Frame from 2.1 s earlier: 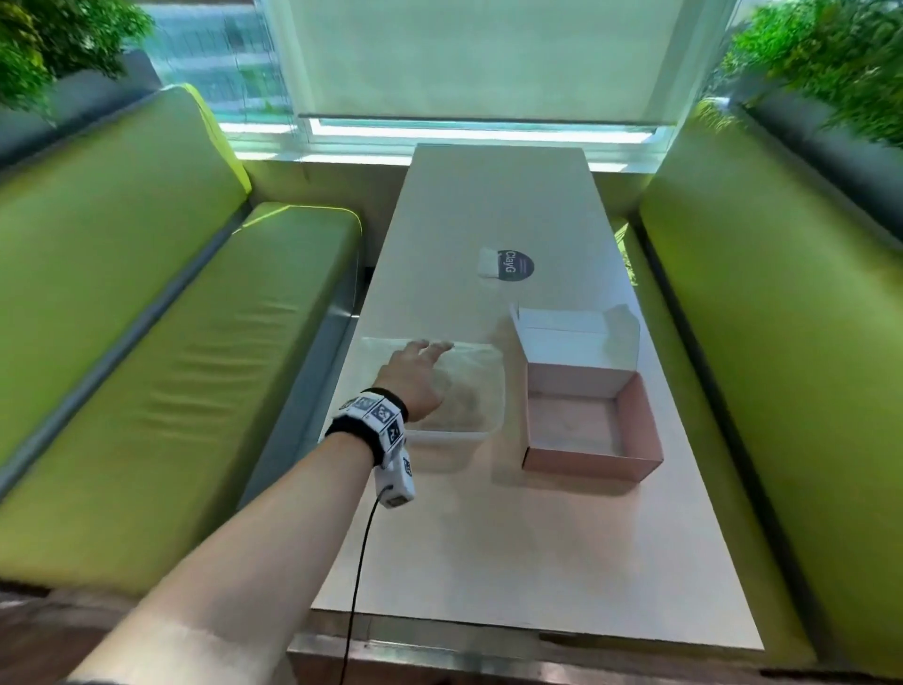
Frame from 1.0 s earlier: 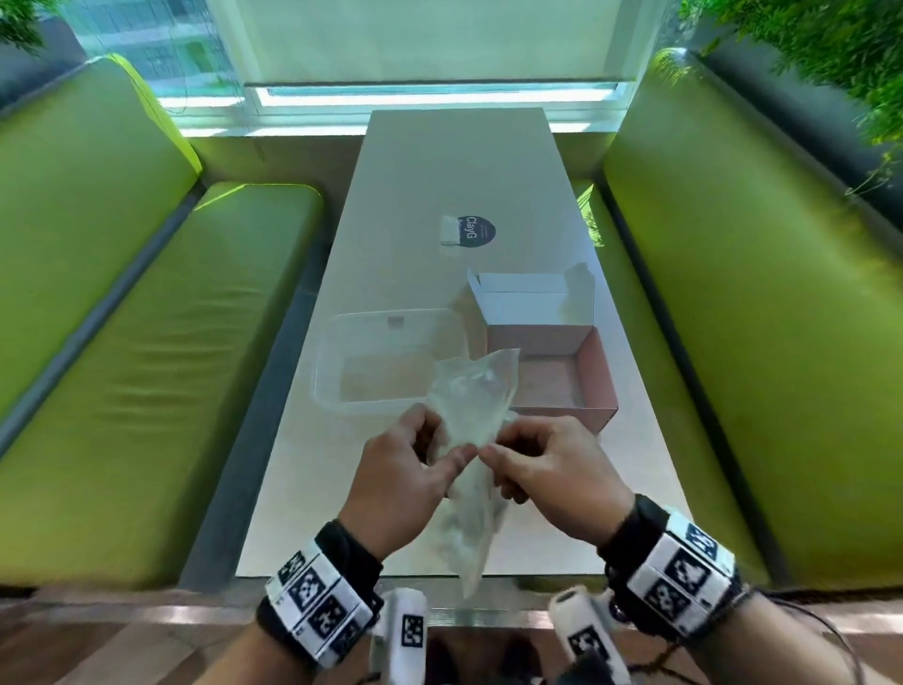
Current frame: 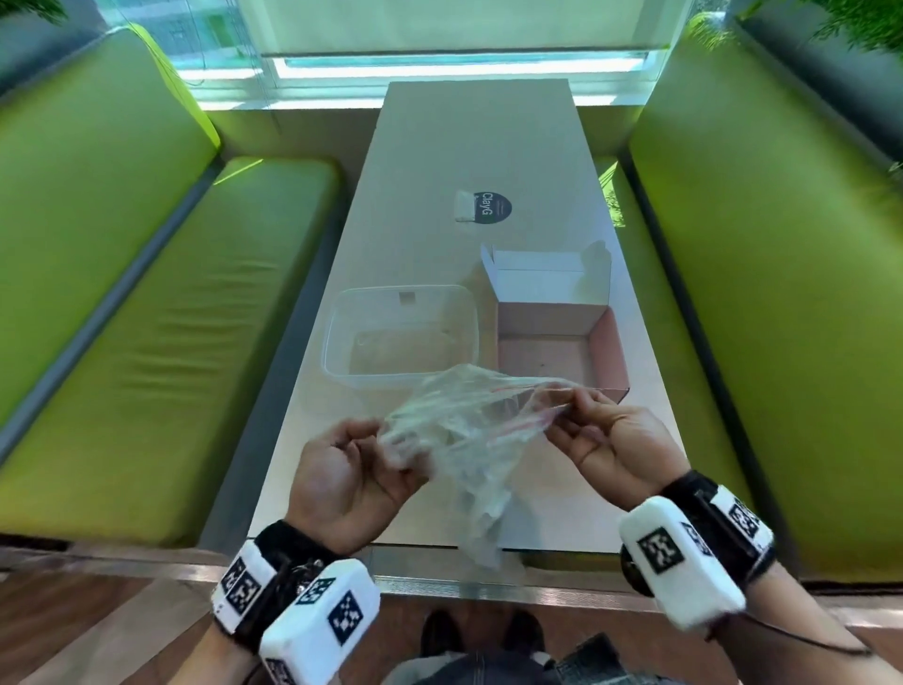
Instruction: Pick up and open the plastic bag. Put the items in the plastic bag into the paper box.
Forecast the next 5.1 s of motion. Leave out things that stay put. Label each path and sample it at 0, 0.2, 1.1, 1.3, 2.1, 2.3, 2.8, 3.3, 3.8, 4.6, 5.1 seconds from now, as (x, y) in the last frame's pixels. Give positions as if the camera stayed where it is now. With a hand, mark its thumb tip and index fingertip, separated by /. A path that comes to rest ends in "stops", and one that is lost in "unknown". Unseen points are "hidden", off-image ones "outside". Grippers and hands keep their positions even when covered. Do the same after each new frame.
translucent plastic bag: (477, 438) (494, 463) (478, 457) (484, 472) (467, 470) (476, 479) (487, 475) (490, 488) (477, 447) (457, 404) (451, 418)
left hand: (394, 423)/(401, 428) (420, 413)/(444, 431) (427, 418)/(461, 417) (441, 473)/(424, 421) (426, 406)/(422, 441) (460, 458)/(440, 426) (421, 455)/(445, 441) (427, 463)/(451, 435) (419, 479)/(443, 395) (345, 412)/(434, 396) (388, 401)/(469, 399)
right hand: (574, 390)/(556, 385) (552, 399)/(539, 396) (517, 424)/(520, 452) (542, 406)/(525, 420) (485, 461)/(494, 444) (510, 428)/(504, 446) (533, 460)/(512, 451) (524, 454)/(514, 456) (547, 480)/(504, 388) (482, 475)/(477, 388) (431, 484)/(448, 404)

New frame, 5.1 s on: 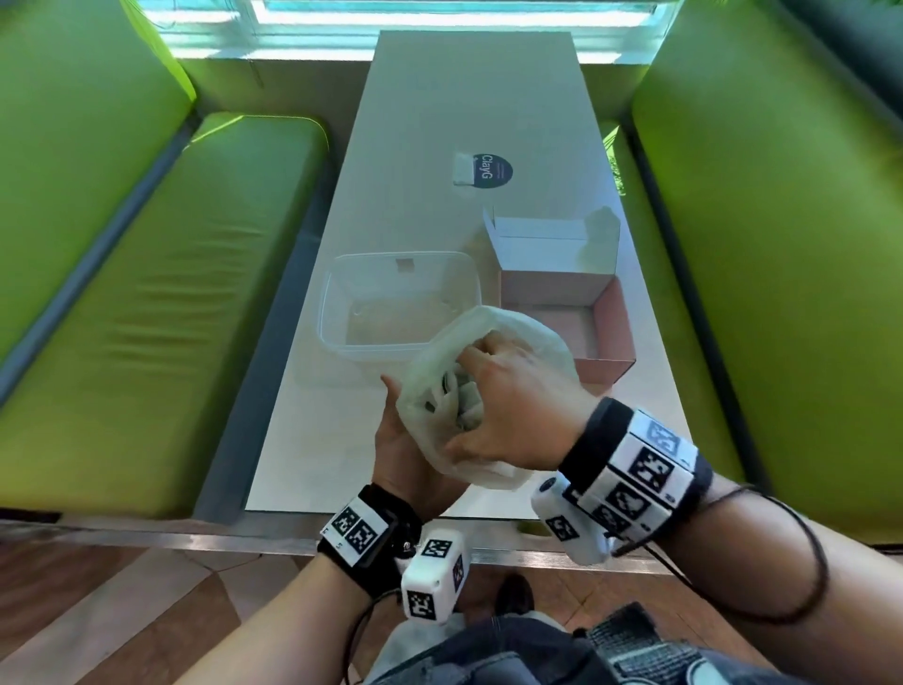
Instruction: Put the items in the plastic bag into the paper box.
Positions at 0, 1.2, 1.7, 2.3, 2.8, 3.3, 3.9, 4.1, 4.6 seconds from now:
translucent plastic bag: (459, 388) hidden hidden (484, 355) (483, 414) (486, 392) (482, 393) (460, 390) (482, 424)
first handful of tea bags: hidden (524, 280) (555, 274) (569, 308) stops
second handful of tea bags: hidden hidden hidden hidden hidden (535, 279) (538, 302) (539, 308) (542, 324)
right hand: (440, 457)/(455, 374) (498, 304)/(489, 269) (539, 297)/(533, 278) (503, 394)/(471, 360) (469, 428)/(457, 417) (519, 312)/(510, 294) (527, 336)/(520, 333) (503, 348)/(489, 335) (460, 444)/(456, 421)

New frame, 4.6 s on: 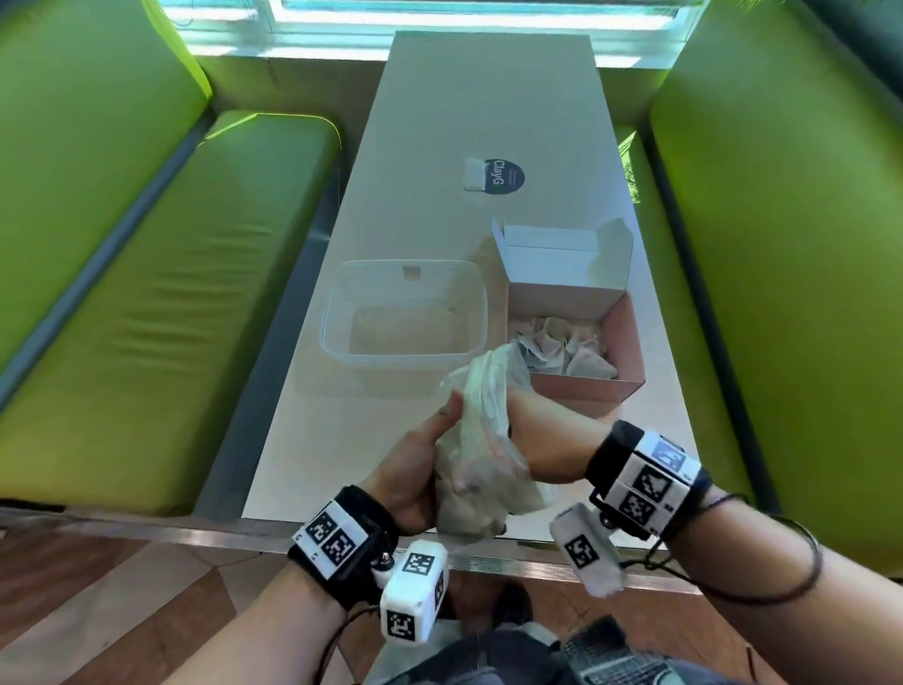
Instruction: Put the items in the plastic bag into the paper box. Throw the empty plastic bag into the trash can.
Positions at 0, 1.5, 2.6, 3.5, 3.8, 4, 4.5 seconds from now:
translucent plastic bag: (483, 445) (506, 385) (479, 373) (490, 395) (511, 418) (533, 382) (511, 423)
left hand: (465, 391)/(513, 438) (440, 375)/(489, 382) (429, 363)/(490, 366) (453, 368)/(466, 357) (504, 418)/(473, 310) (503, 426)/(510, 379) (515, 371)/(531, 352)
right hand: (459, 465)/(455, 439) (529, 329)/(531, 322) (507, 363)/(501, 354) (555, 295)/(562, 260) (513, 427)/(510, 346) (556, 368)/(563, 331) (584, 506)/(521, 421)

